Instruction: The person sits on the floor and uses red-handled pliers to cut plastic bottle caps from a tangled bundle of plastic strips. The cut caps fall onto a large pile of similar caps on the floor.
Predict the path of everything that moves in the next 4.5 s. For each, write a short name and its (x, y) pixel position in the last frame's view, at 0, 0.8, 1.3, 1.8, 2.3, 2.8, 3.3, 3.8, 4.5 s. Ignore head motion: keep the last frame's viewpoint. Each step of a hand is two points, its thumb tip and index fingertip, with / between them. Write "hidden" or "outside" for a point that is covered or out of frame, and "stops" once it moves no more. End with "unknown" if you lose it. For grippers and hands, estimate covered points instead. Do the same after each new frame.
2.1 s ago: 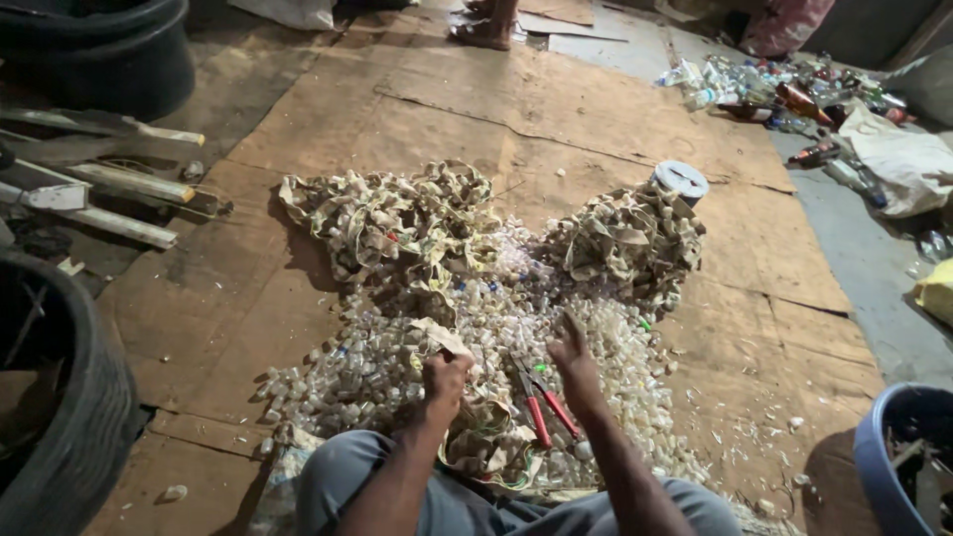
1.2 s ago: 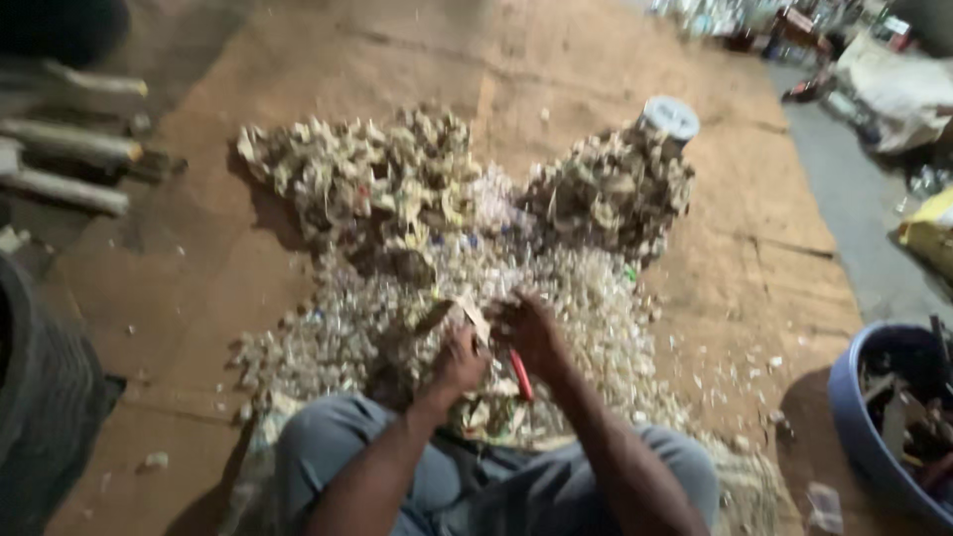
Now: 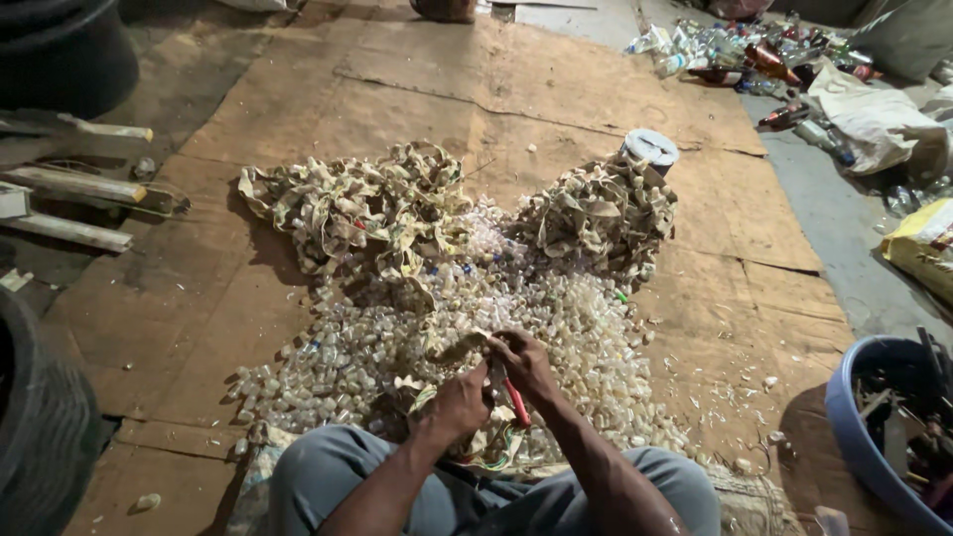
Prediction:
red-handled pliers: (511, 395) (511, 395) (511, 395) (511, 395) (511, 395) (505, 366) (532, 316) (495, 326) (490, 367)
long beige strip with caps and wires: (474, 345) (467, 348) (469, 345) (472, 349) (457, 356) (448, 354) (448, 339) (443, 344) (425, 341)
left hand: (480, 390)/(485, 361) (484, 356)/(488, 353) (488, 351)/(493, 350) (491, 360)/(487, 365) (473, 358)/(471, 363) (462, 353)/(461, 363) (466, 344)/(468, 361) (456, 342)/(463, 356) (430, 325)/(431, 321)
right hand: (495, 340)/(492, 334) (491, 347)/(486, 358) (489, 349)/(481, 360) (508, 338)/(503, 357) (497, 339)/(484, 341) (509, 395)/(521, 398) (532, 332)/(534, 345) (495, 344)/(496, 360) (500, 394)/(502, 389)

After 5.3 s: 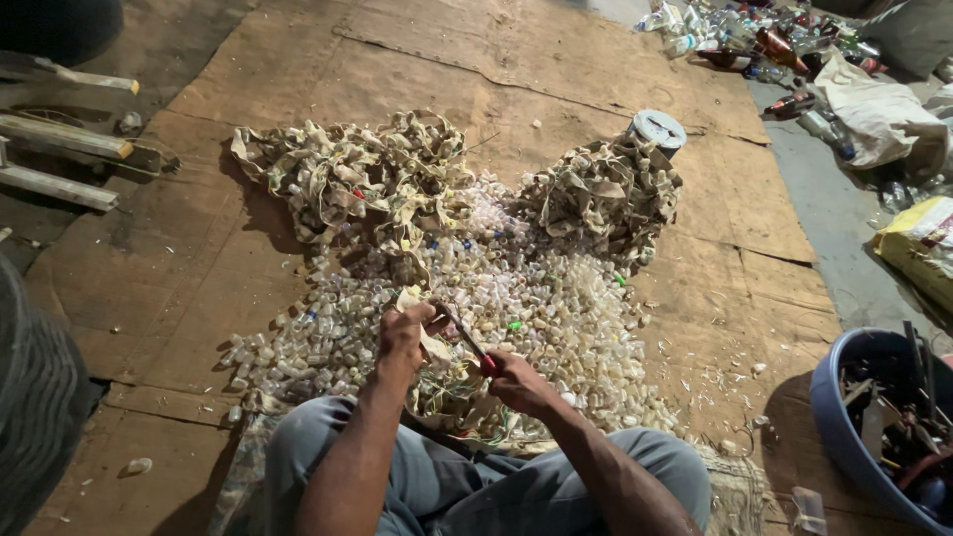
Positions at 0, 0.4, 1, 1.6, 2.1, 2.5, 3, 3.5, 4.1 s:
red-handled pliers: (474, 347) (472, 344) (483, 339) (509, 324) (519, 375) (519, 375) (508, 344) (510, 346) (491, 321)
long beige strip with caps and wires: (420, 314) (421, 316) (419, 315) (430, 312) (461, 330) (445, 323) (428, 313) (426, 313) (411, 320)
left hand: (429, 312)/(431, 310) (431, 306)/(423, 305) (429, 310)/(431, 303) (449, 327)/(452, 320) (480, 355)/(474, 357) (475, 328)/(464, 331) (456, 322)/(446, 323) (455, 326)/(453, 320) (425, 312)/(417, 318)
right hand: (490, 383)/(486, 375) (481, 380)/(480, 373) (477, 354)/(478, 367) (507, 349)/(506, 349) (496, 325)/(489, 317) (498, 337)/(488, 324) (504, 361)/(526, 344) (507, 359)/(523, 360) (472, 341)/(467, 340)

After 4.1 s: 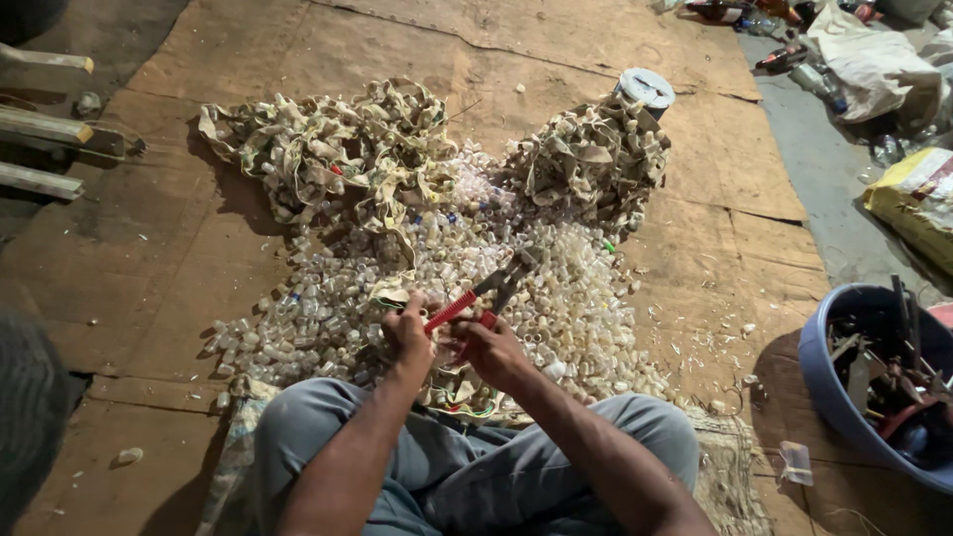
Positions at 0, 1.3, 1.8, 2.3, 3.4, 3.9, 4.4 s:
red-handled pliers: (479, 298) (496, 289) (459, 326) (459, 323) (461, 330) (472, 314) (484, 304)
long beige strip with caps and wires: (399, 299) (395, 286) (393, 286) (396, 287) (398, 288) (363, 275) (395, 281)
left hand: (414, 290)/(406, 297) (414, 282)/(410, 276) (417, 288)/(411, 284) (425, 290)/(418, 289) (426, 286)/(416, 280) (389, 281)/(391, 284) (430, 296)/(428, 299)
right hand: (462, 318)/(456, 318) (495, 332)/(490, 327) (478, 356)/(468, 357) (479, 356)/(472, 351) (448, 347)/(464, 367) (468, 344)/(475, 357) (475, 322)/(475, 331)

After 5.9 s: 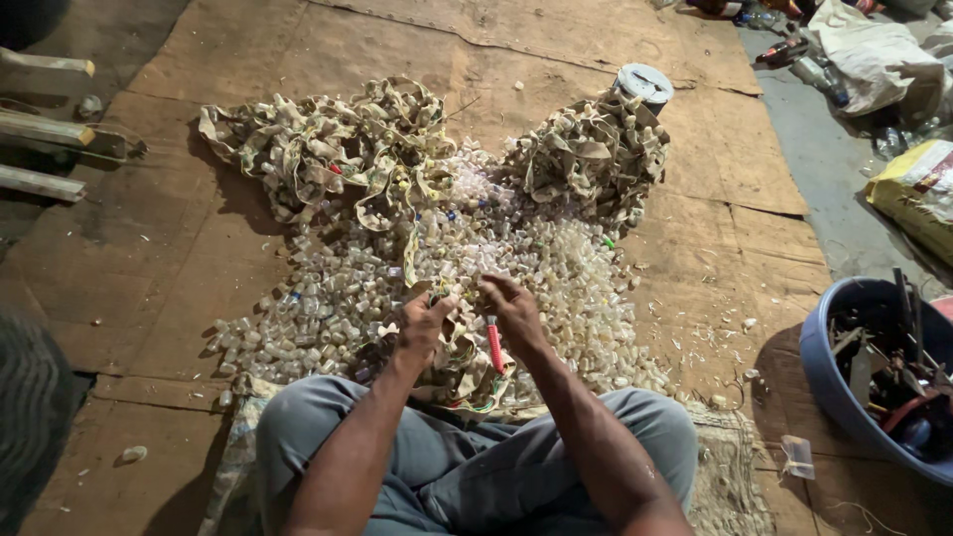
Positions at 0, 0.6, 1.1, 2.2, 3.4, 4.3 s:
red-handled pliers: (493, 337) (497, 329) (502, 273) (447, 308) (467, 299) (507, 363)
long beige strip with caps and wires: (430, 298) (422, 294) (413, 285) (399, 279) (395, 280) (491, 328)
left hand: (454, 299)/(451, 302) (442, 296)/(442, 294) (429, 291)/(409, 285) (422, 281)/(417, 282) (399, 272)/(402, 268) (457, 354)/(445, 325)
right hand: (490, 285)/(483, 279) (513, 338)/(520, 338) (494, 295)/(485, 299) (467, 344)/(472, 346) (485, 321)/(492, 338) (530, 284)/(529, 289)

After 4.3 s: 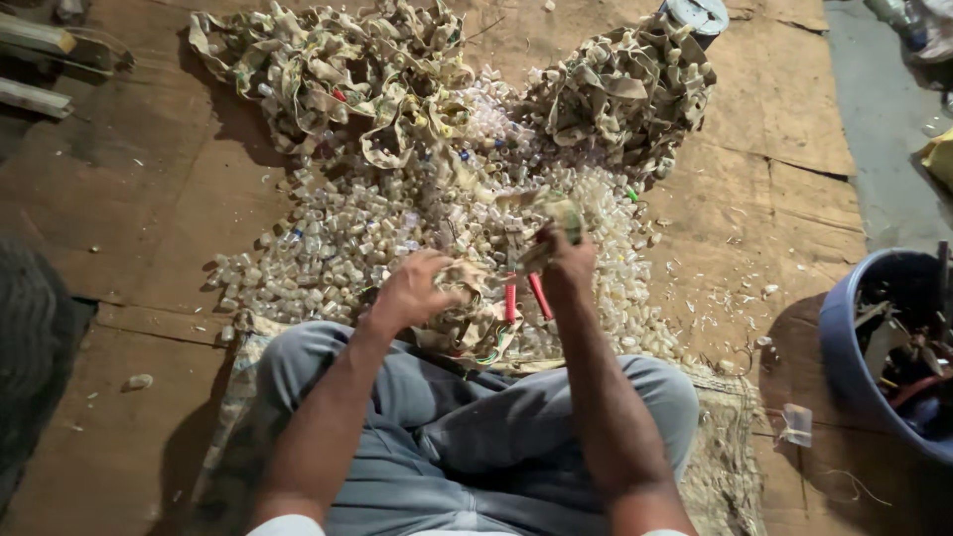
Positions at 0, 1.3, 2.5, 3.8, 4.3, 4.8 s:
red-handled pliers: (523, 286) (523, 286) (523, 286) (497, 268) (481, 228) (442, 279)
long beige strip with caps and wires: (499, 272) (332, 279) (439, 250) (421, 231) (416, 225) (408, 224)
left hand: (461, 297)/(451, 266) (172, 427)/(126, 443) (436, 255)/(446, 247) (437, 247)/(435, 247) (431, 239)/(420, 247) (423, 234)/(416, 244)
right hand: (543, 227)/(542, 233) (472, 273)/(491, 240) (459, 260)/(453, 254) (509, 277)/(513, 288) (500, 278)/(505, 274) (474, 323)/(477, 321)

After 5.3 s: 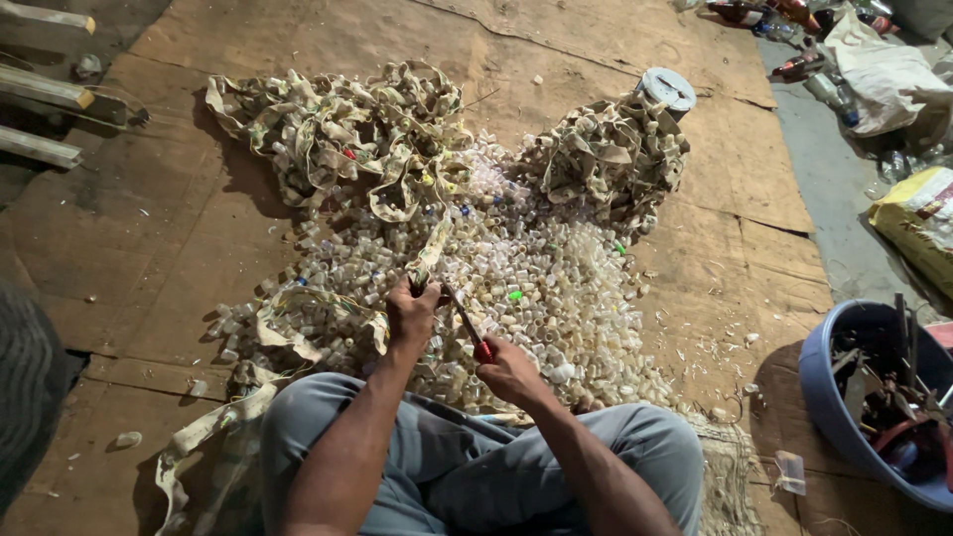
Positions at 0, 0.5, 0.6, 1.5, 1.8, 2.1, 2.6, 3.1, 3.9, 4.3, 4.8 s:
red-handled pliers: (469, 328) (462, 325) (469, 329) (506, 353) (506, 353) (506, 353) (506, 353) (506, 344) (524, 296) (483, 317) (493, 296)
long beige strip with caps and wires: (420, 274) (419, 271) (418, 272) (444, 289) (464, 301) (456, 300) (438, 285) (435, 280) (414, 279) (412, 272) (410, 279)
left hand: (435, 284)/(430, 292) (431, 282)/(427, 288) (421, 282)/(418, 280) (447, 296)/(438, 318) (454, 307)/(456, 310) (456, 305)/(460, 302) (447, 294)/(448, 292) (450, 294)/(447, 292) (434, 289)/(425, 281) (431, 280)/(418, 274) (428, 290)/(424, 291)
right hand: (479, 368)/(481, 355) (455, 352)/(465, 368) (460, 349)/(462, 365) (486, 319)/(494, 308) (478, 310)/(472, 308) (475, 315)/(473, 314) (491, 343)/(511, 328) (494, 366)/(515, 343) (506, 336)/(510, 324) (468, 360)/(470, 354) (457, 334)/(452, 328)

